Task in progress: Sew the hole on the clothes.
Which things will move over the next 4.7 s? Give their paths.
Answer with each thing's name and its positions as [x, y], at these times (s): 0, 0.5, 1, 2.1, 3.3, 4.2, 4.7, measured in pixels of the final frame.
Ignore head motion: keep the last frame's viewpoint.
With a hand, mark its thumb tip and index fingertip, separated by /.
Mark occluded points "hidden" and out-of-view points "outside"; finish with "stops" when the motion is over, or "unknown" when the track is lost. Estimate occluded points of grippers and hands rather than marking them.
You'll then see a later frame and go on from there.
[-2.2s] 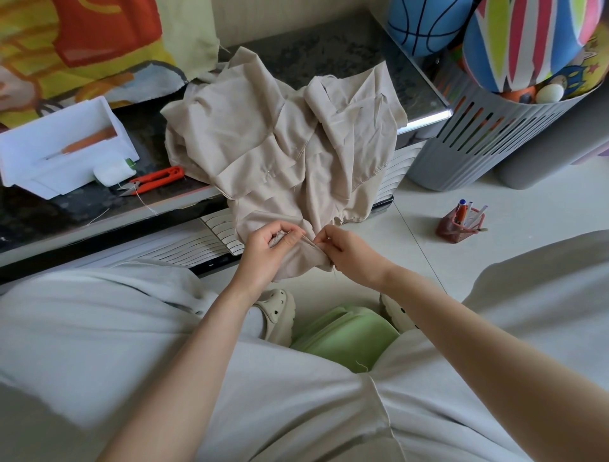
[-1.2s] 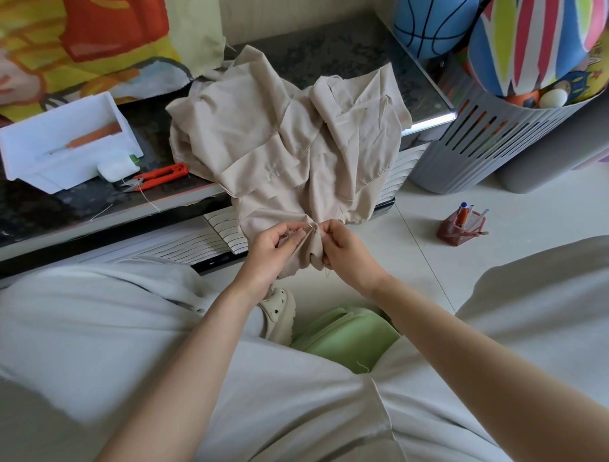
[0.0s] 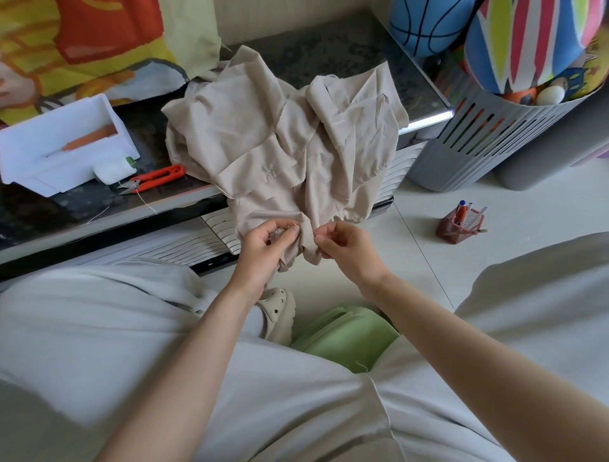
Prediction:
sewing needle with thread: [313, 233] [296, 230] [301, 226] [329, 238] [309, 238] [302, 236] [305, 241]
left hand: [298, 225]/[303, 230] [306, 237]/[306, 246] [304, 238]/[307, 237] [285, 227]/[284, 227] [306, 239]/[301, 231] [297, 237]/[298, 239] [307, 241]/[307, 247]
right hand: [315, 237]/[316, 238] [303, 234]/[300, 231] [308, 216]/[307, 221] [333, 237]/[327, 238] [317, 248]/[310, 249] [322, 249]/[300, 237] [307, 241]/[315, 246]

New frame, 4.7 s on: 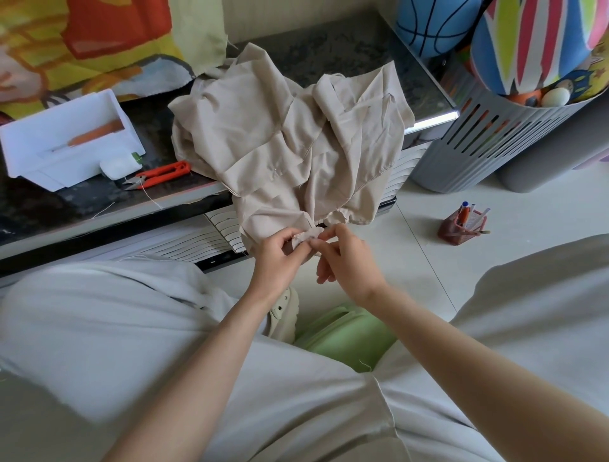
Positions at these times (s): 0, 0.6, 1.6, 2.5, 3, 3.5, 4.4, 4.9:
sewing needle with thread: [310, 239] [308, 241] [305, 236] [337, 210] [354, 236] [329, 233] [327, 236] [312, 240]
left hand: [312, 239]/[312, 245] [301, 231]/[306, 238] [313, 245]/[316, 244] [299, 241]/[289, 234] [296, 238]/[286, 231] [298, 231]/[297, 235] [298, 228]/[293, 233] [294, 227]/[289, 222]
right hand: [312, 239]/[320, 244] [315, 249]/[312, 248] [310, 229]/[308, 236] [344, 205]/[342, 212] [359, 235]/[356, 238] [329, 236]/[322, 236] [333, 237]/[325, 236] [332, 246]/[318, 248]

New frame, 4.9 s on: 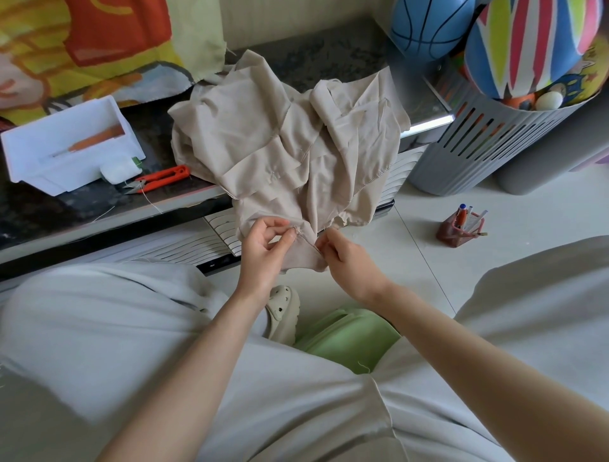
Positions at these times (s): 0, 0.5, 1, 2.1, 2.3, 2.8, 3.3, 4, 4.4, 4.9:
sewing needle with thread: [310, 242] [316, 238] [316, 238] [313, 242] [309, 233] [299, 236] [304, 241] [343, 236] [322, 233] [323, 227]
left hand: [292, 230]/[287, 224] [298, 233]/[292, 235] [302, 232]/[295, 237] [305, 242]/[304, 242] [311, 237]/[317, 239] [310, 244]/[315, 243] [318, 249]/[325, 248] [304, 246]/[306, 241] [301, 241]/[302, 232] [310, 248]/[306, 233]
right hand: [330, 248]/[316, 250] [323, 245]/[315, 251] [322, 244]/[313, 246] [328, 249]/[323, 245] [322, 242]/[323, 251] [322, 242]/[318, 245] [307, 241]/[308, 244] [349, 240]/[346, 247] [325, 234]/[327, 241] [325, 230]/[329, 237]

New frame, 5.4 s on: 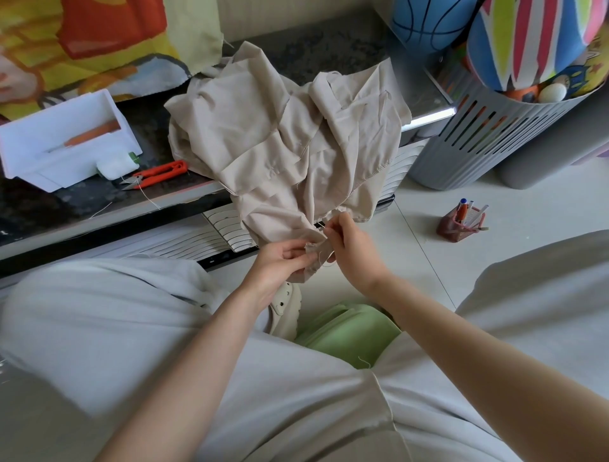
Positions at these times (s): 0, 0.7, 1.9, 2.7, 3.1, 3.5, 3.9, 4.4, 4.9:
sewing needle with thread: [323, 224] [323, 221] [308, 237] [317, 236] [312, 233] [307, 234] [311, 230] [304, 217] [322, 217]
left hand: [316, 255]/[320, 241] [311, 238]/[309, 226] [298, 233]/[290, 221] [305, 235]/[299, 227] [299, 232]/[303, 236] [299, 230]/[304, 233] [300, 231]/[309, 231] [304, 234]/[312, 233] [311, 237]/[319, 236]
right hand: [329, 227]/[331, 234] [318, 229]/[322, 236] [320, 243]/[316, 249] [313, 231]/[313, 236] [325, 243]/[307, 235] [319, 237]/[307, 231] [316, 232]/[320, 226] [314, 230]/[305, 229] [327, 210]/[325, 217]

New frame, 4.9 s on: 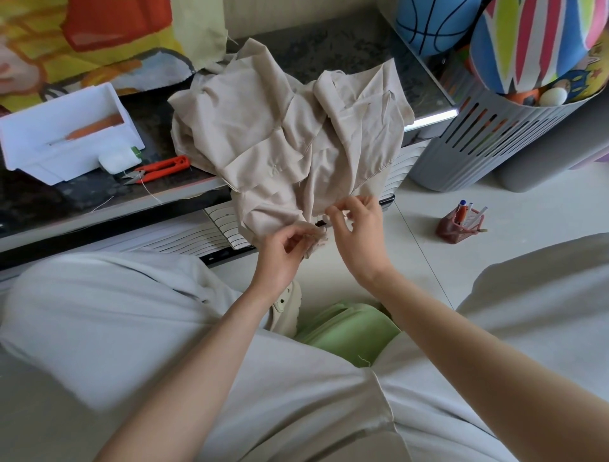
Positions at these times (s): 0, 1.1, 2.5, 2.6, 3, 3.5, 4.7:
sewing needle with thread: [324, 215] [323, 217] [315, 238] [314, 238] [315, 236] [321, 234] [303, 227]
left hand: [313, 235]/[321, 234] [301, 231]/[308, 232] [295, 227]/[299, 234] [297, 227]/[301, 235] [302, 231]/[307, 238] [308, 226]/[316, 239] [307, 231]/[309, 245]
right hand: [330, 208]/[327, 215] [335, 220]/[321, 223] [326, 243]/[315, 246] [327, 242]/[316, 245] [322, 240]/[313, 246] [320, 237]/[316, 241] [317, 237]/[324, 233]

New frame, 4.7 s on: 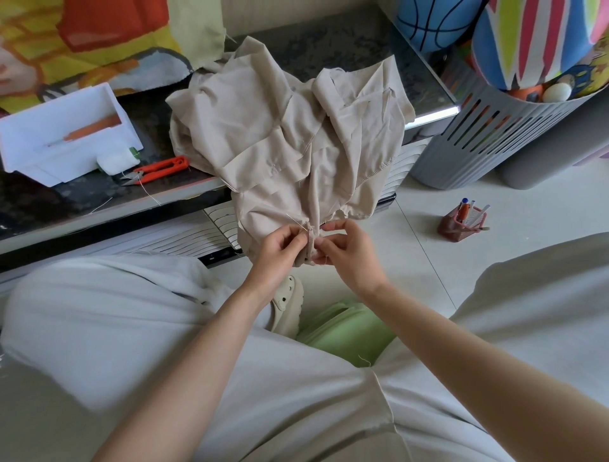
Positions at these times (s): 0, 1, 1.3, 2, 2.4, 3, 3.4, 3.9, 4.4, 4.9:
sewing needle with thread: [303, 228] [307, 230] [315, 205] [326, 223] [312, 230] [311, 232] [308, 233] [305, 236] [304, 233] [310, 238]
left hand: [307, 231]/[308, 245] [308, 236]/[312, 240] [300, 235]/[305, 243] [298, 225]/[302, 231] [295, 223]/[297, 230] [298, 223]/[300, 230] [292, 220]/[295, 229] [288, 222]/[292, 229] [292, 224]/[295, 230] [292, 226]/[296, 230]
right hand: [317, 238]/[324, 233] [310, 227]/[311, 234] [339, 195]/[336, 203] [341, 228]/[322, 221] [324, 231]/[314, 235] [327, 236]/[316, 239] [322, 237]/[314, 242] [320, 239]/[310, 242] [314, 237]/[310, 245] [308, 234]/[304, 245]

